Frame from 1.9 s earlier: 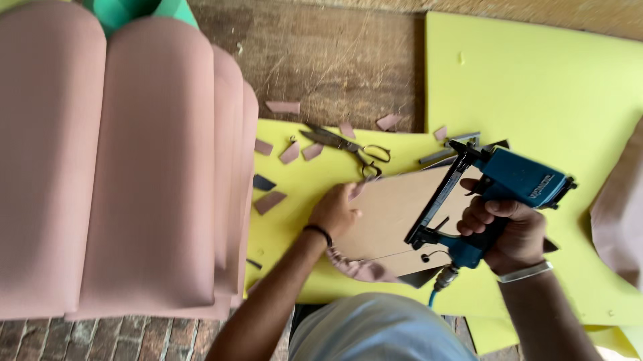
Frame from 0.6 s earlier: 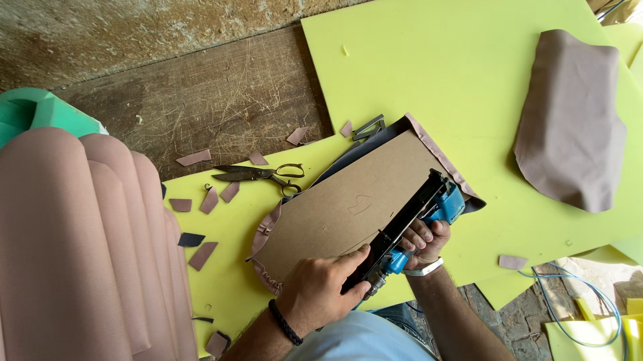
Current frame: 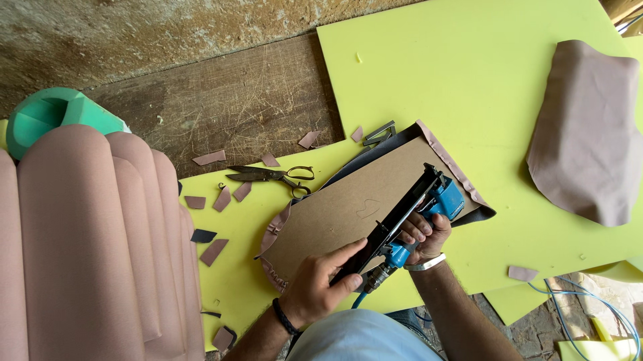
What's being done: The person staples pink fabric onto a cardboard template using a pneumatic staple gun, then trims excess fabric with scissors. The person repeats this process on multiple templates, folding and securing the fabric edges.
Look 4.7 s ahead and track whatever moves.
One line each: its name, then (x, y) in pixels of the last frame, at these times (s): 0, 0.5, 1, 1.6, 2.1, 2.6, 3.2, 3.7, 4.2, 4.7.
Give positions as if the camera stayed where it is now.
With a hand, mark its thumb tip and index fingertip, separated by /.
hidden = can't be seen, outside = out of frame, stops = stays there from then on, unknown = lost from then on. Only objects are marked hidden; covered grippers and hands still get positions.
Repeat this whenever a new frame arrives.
blue pneumatic staple gun: (414, 221) (378, 202) (371, 206) (367, 227) (376, 234) (345, 226) (354, 228) (377, 238) (343, 223) (346, 224)
cardboard panel with pink fabric: (370, 209) (370, 209) (384, 206) (372, 194) (362, 204) (363, 201) (346, 206) (365, 205) stops
left hand: (359, 276)/(363, 240) (337, 200)/(359, 224) (280, 239)/(276, 239) (276, 200)/(302, 182) (304, 229)/(297, 194) (307, 240)/(295, 198) (295, 247)/(289, 196) (302, 223)/(295, 203) (308, 234)/(297, 205) (312, 242)/(293, 202)
right hand: (436, 214)/(422, 211) (390, 198)/(363, 192) (363, 226)/(361, 215) (368, 250)/(372, 229) (386, 258)/(396, 242) (349, 256)/(357, 236) (359, 256)/(370, 241) (378, 265)/(396, 256) (346, 252)/(355, 230) (351, 253)/(362, 237)

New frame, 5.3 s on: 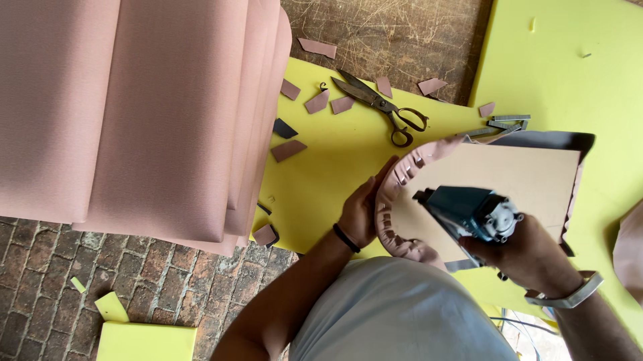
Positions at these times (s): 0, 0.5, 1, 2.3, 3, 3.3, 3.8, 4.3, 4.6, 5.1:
blue pneumatic staple gun: (467, 214) (473, 224) (459, 190) (454, 180) (444, 184) (445, 187) (482, 240) (553, 269) (564, 237) (559, 247)
cardboard panel with pink fabric: (482, 191) (489, 191) (489, 186) (485, 194) (484, 195) (479, 194) (466, 199) (404, 211) (384, 209) (388, 212)
left hand: (372, 174)/(399, 158) (412, 183)/(410, 149) (415, 192)/(407, 150) (418, 208)/(407, 144) (416, 208)/(405, 145) (408, 208)/(397, 146) (375, 180)/(368, 156) (302, 181)/(299, 171) (286, 185)/(273, 165) (295, 237)/(291, 224)
right hand: (458, 242)/(470, 234) (472, 250)/(488, 241) (462, 221)/(477, 210) (472, 212)/(486, 202) (481, 203)/(484, 199) (472, 212)/(475, 199) (469, 263)/(485, 264) (537, 279)/(547, 266) (532, 245)/(557, 222) (385, 135)/(387, 116)

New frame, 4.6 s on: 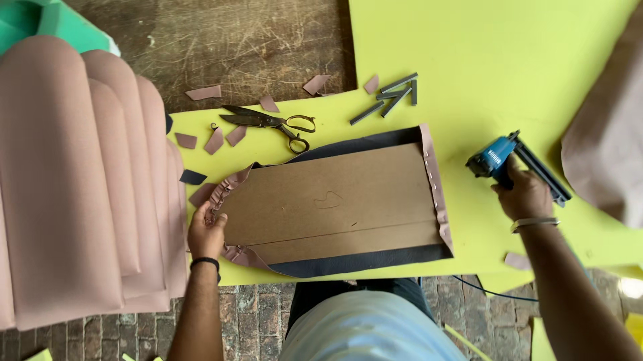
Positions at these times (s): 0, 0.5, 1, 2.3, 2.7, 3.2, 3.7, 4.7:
blue pneumatic staple gun: (512, 167) (502, 181) stops
cardboard panel with pink fabric: (332, 204) (331, 206) (338, 205) (322, 221) (318, 221) (324, 236) (319, 239) (335, 220)
large metal scissors: (271, 122) (263, 117) (290, 119) (393, 204) (394, 207) (440, 246) (432, 240) (437, 360)
left hand: (225, 216)/(207, 202) (244, 262)/(238, 251) (261, 248)/(266, 241) (404, 153)/(396, 156) (401, 153)/(391, 158) (415, 186)/(405, 191) (408, 192)/(400, 198) (406, 319)/(410, 304)
right hand: (491, 186)/(506, 153) (289, 136)/(286, 118) (301, 141)/(326, 134) (388, 222)/(373, 239) (388, 222)/(375, 242) (459, 268)/(444, 289) (439, 261)/(435, 280) outside

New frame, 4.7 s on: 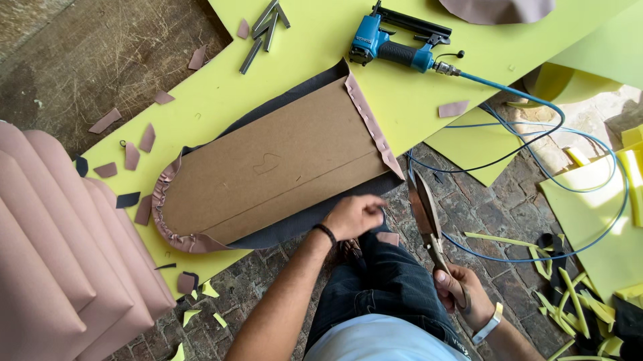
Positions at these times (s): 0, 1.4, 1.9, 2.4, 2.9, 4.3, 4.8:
cardboard panel with pink fabric: (273, 163) (268, 161) (268, 163) (265, 163) (260, 167) (295, 177) (260, 150)
large metal scissors: (433, 241) (415, 235) (417, 238) (445, 206) (426, 198) (213, 79) (213, 79)
left hand: (384, 218)/(384, 205) (376, 183)/(376, 189) (376, 187)/(377, 192) (379, 187)/(382, 192) (368, 191)/(373, 195) (205, 131)/(192, 124) (172, 160)/(183, 170)
right hand: (437, 273)/(446, 288) (415, 264)/(426, 279) (417, 270)/(427, 285) (466, 222)/(479, 240) (445, 220)/(455, 234) (311, 80)/(307, 63) (341, 60)/(358, 63)

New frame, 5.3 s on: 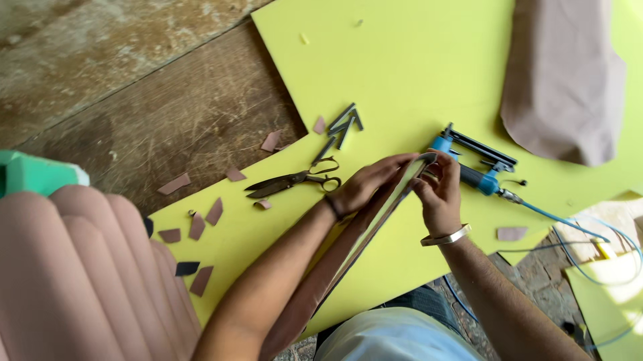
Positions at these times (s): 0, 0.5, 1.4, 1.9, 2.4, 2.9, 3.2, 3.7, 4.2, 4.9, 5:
blue pneumatic staple gun: (474, 162) (474, 162) (474, 162) (458, 160) (416, 169) (425, 169) (466, 193) (460, 198) stops
cardboard panel with pink fabric: (352, 251) (383, 261) (338, 250) (335, 236) (334, 235) (338, 236) (347, 217) (317, 105) (361, 157) (338, 172) (342, 168)
left hand: (389, 170)/(409, 163) (442, 183)/(446, 194) (389, 166)/(381, 157) (368, 154)/(368, 143) (366, 158)/(359, 138) (369, 167)/(358, 140) (374, 144)/(368, 118) (212, 199)/(188, 170) (290, 231)/(291, 200) (284, 215)/(282, 200) (285, 216)/(282, 201)
right hand: (416, 181)/(431, 156) (455, 202)/(451, 203) (398, 161)/(388, 172) (432, 184)/(453, 145) (405, 193)/(408, 183) (415, 189)/(420, 181) (436, 202)/(462, 165) (344, 97)/(333, 49) (330, 199)/(305, 174) (310, 213)/(312, 218) (311, 199)/(305, 224)

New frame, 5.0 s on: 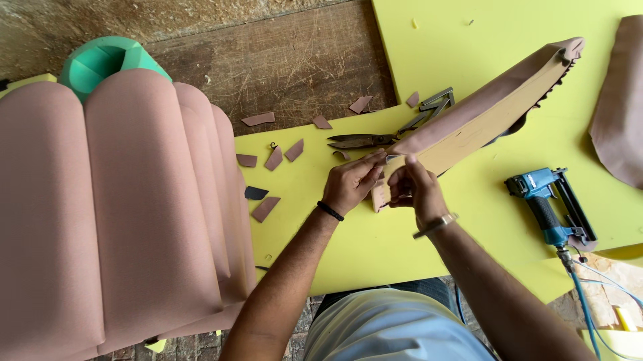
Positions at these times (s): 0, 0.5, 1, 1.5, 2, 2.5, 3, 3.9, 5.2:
blue pneumatic staple gun: (549, 206) (549, 206) (549, 206) (545, 199) (405, 198) (403, 195) (533, 205) (545, 136) (567, 106)
cardboard panel with pink fabric: (472, 125) (465, 116) (463, 116) (463, 123) (466, 121) (467, 122) (451, 176) (435, 178) (426, 180)
left hand: (379, 169)/(382, 154) (359, 160)/(358, 150) (366, 167)/(366, 150) (370, 172)/(368, 150) (372, 174)/(372, 147) (378, 177)/(376, 149) (397, 211)/(403, 180) (481, 116)/(487, 82) (473, 124)/(483, 83)
right hand: (409, 160)/(393, 184) (369, 155)/(365, 170) (378, 183)/(378, 189) (513, 208)/(556, 188) (392, 221)/(399, 216) (395, 220)/(399, 209) (500, 226)/(512, 210) (501, 174)/(498, 165) (519, 147)/(520, 136)

